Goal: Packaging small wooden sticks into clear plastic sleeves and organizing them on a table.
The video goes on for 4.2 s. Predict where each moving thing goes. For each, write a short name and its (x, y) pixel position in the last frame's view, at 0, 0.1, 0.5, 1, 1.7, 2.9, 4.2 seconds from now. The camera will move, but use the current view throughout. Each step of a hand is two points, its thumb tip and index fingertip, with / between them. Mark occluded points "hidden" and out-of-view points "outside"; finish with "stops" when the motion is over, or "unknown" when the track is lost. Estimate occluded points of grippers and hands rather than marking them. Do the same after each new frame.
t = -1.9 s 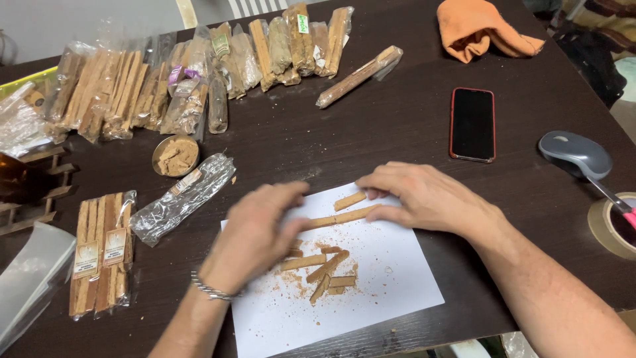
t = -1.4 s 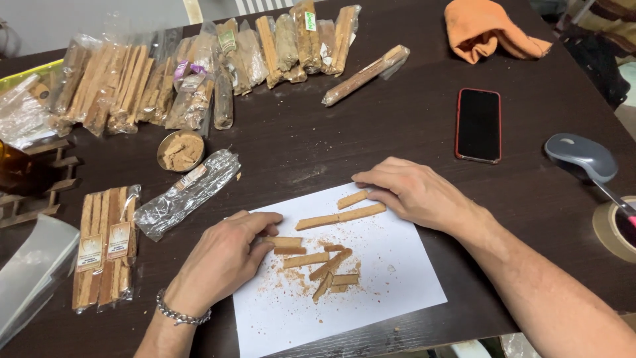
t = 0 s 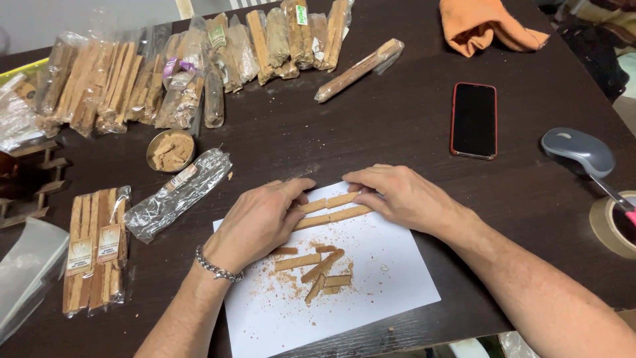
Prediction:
short tan wooden stick: (342, 200) (342, 200) (346, 218) stops
short tan wooden stick: (311, 207) (310, 207) (307, 219) stops
flat tan wooden stick: (298, 262) (298, 262) (302, 262) (286, 258) (315, 248) (324, 242) (321, 242)
tan-brown wooden stick: (323, 266) (323, 266) (322, 269) (328, 266) (361, 229) (355, 223) (361, 217)
stubby tan wood piece: (283, 251) (283, 251) (287, 253) (278, 246) hidden hidden (292, 276)
left hand: (296, 213)/(309, 187) (293, 213)/(305, 188) (287, 271)/(294, 261) (277, 265)/(274, 267) (305, 256)/(307, 250) (315, 252)/(314, 245) (274, 260)/(271, 223)
right hand: (355, 196)/(345, 183) (354, 196)/(346, 179) (333, 262)/(332, 257) (340, 261)/(337, 253) (375, 223)/(373, 212) (364, 226)/(362, 214) (369, 227)/(348, 183)

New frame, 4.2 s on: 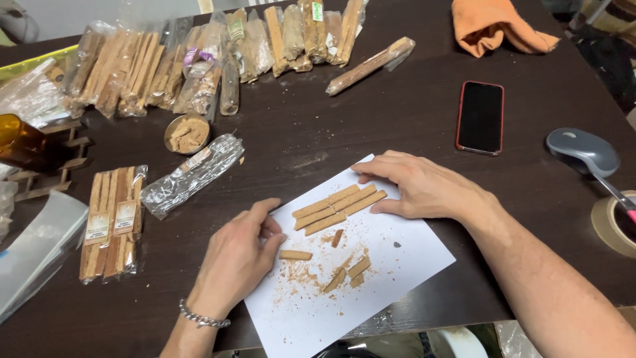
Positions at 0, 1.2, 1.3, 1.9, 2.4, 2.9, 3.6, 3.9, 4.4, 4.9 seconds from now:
short tan wooden stick: (311, 209) (311, 209) (311, 209) (323, 200) (331, 199) stops
stubby tan wood piece: (295, 256) (295, 256) (295, 256) (295, 256) (295, 256) (287, 228) (299, 212) stops
thin wood sliver: (334, 280) (334, 280) (334, 280) (334, 280) (334, 280) (334, 280) (334, 280) (309, 265) (272, 241) (292, 224)
left hand: (280, 239)/(279, 204) (285, 215)/(298, 192) (286, 213)/(297, 189) (292, 212)/(302, 187) (293, 222)/(298, 198) (281, 239)/(284, 213) (286, 225)/(286, 198) (340, 276)/(337, 243) (277, 247)/(278, 241) (286, 236)/(287, 229)
right hand: (373, 212)/(354, 170) (380, 215)/(358, 162) (380, 214)/(359, 163) (386, 205)/(372, 165) (384, 205)/(372, 161) (379, 185)/(372, 155) stops

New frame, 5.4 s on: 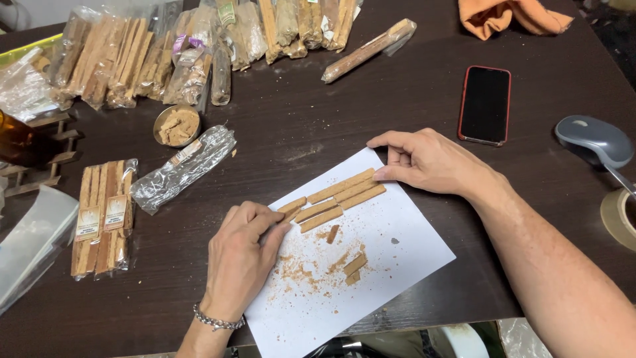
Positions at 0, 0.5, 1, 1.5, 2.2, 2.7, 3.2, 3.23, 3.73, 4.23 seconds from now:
small flat wood piece: (355, 264) (355, 264) (356, 265) (281, 229) (287, 231) stops
dark brown wood chip: (332, 234) (332, 234) (332, 234) (332, 234) (332, 234) (332, 234) (332, 234) (332, 234) (334, 235) (355, 267)
left hand: (288, 227)/(283, 221) (359, 265)/(357, 263) (357, 271)/(358, 259) (279, 238)/(270, 224) (280, 243)/(276, 222) (291, 243)/(281, 223) (299, 237)/(290, 204) (300, 237)/(290, 205) (336, 247)/(331, 239) (311, 262)/(321, 247)
right hand: (376, 177)/(367, 150) (375, 177)/(368, 150) (376, 178)/(367, 150) (377, 177)/(369, 149) (377, 181)/(367, 151) (377, 189)/(366, 154) (373, 204)/(355, 159) (372, 204)/(355, 161) (371, 202)/(355, 152) (372, 194)/(355, 148)

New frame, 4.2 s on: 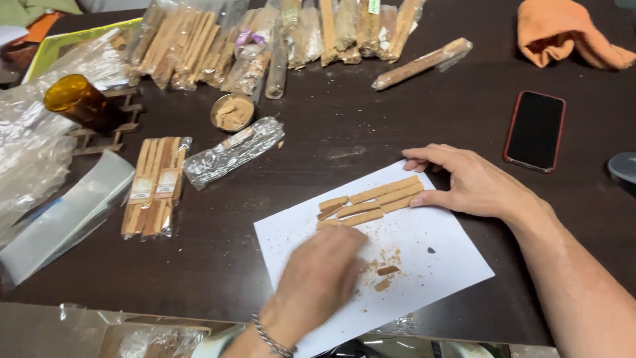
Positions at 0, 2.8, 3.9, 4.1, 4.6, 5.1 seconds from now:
clear plastic sleeve: hidden (96, 187) (329, 268) (325, 282) (302, 304) (338, 348)
left hand: (349, 256)/(361, 243) (109, 167)/(92, 158) (232, 288)/(233, 290) (216, 280)/(225, 282) (202, 287)/(209, 297) (321, 352)/outside
right hand: (413, 201)/(402, 154) (437, 144)/(445, 116) (422, 247)/(417, 287) (430, 269)/(430, 304) (407, 289)/(402, 296) (339, 348)/outside

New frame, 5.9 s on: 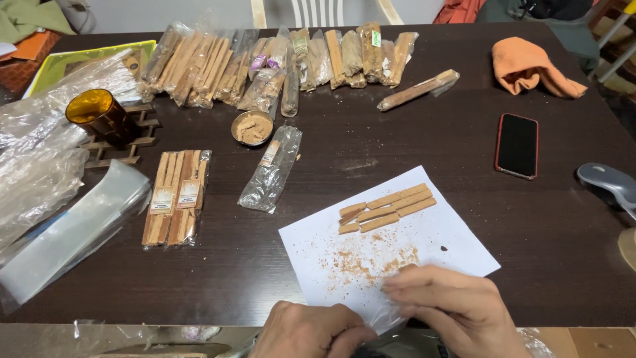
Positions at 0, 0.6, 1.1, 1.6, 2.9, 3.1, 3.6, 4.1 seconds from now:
clear plastic sleeve: (373, 316) (366, 319) (362, 321) (352, 328) (336, 303) (326, 280) (344, 272) (346, 277)
left hand: (365, 333)/(359, 337) (357, 342)/(340, 350) (351, 338)/(330, 349) (340, 333)/(328, 346) (322, 327)/(326, 332) (294, 286)/(284, 302) (352, 258)/(345, 269) (352, 273)/(343, 274)
right hand: (402, 306)/(390, 297) (392, 314)/(399, 311) (401, 345)/(411, 328) (381, 343)/(401, 315) (400, 313)/(390, 306) (373, 292)/(374, 276) (372, 268)/(386, 251) (370, 287)/(365, 285)

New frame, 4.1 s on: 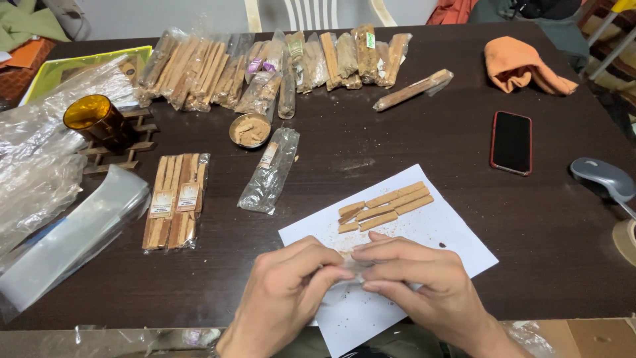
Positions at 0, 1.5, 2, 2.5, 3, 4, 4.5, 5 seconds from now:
clear plastic sleeve: (343, 273) (283, 245) (284, 234) (280, 233) (280, 233) (282, 236) (288, 233) (287, 233)
left hand: (349, 270)/(340, 271) (299, 234)/(302, 233) (291, 221)/(293, 213) (325, 219)/(339, 212) (333, 218)/(327, 223) (329, 227)/(322, 230) (334, 215)/(334, 222) (338, 226)/(333, 224)
right hand: (367, 284)/(362, 281) (400, 227)/(395, 200) (356, 231)/(344, 203) (354, 231)/(346, 193) (356, 230)/(350, 218) (357, 229)/(352, 219) (359, 230)/(356, 222) (357, 235)/(355, 224)

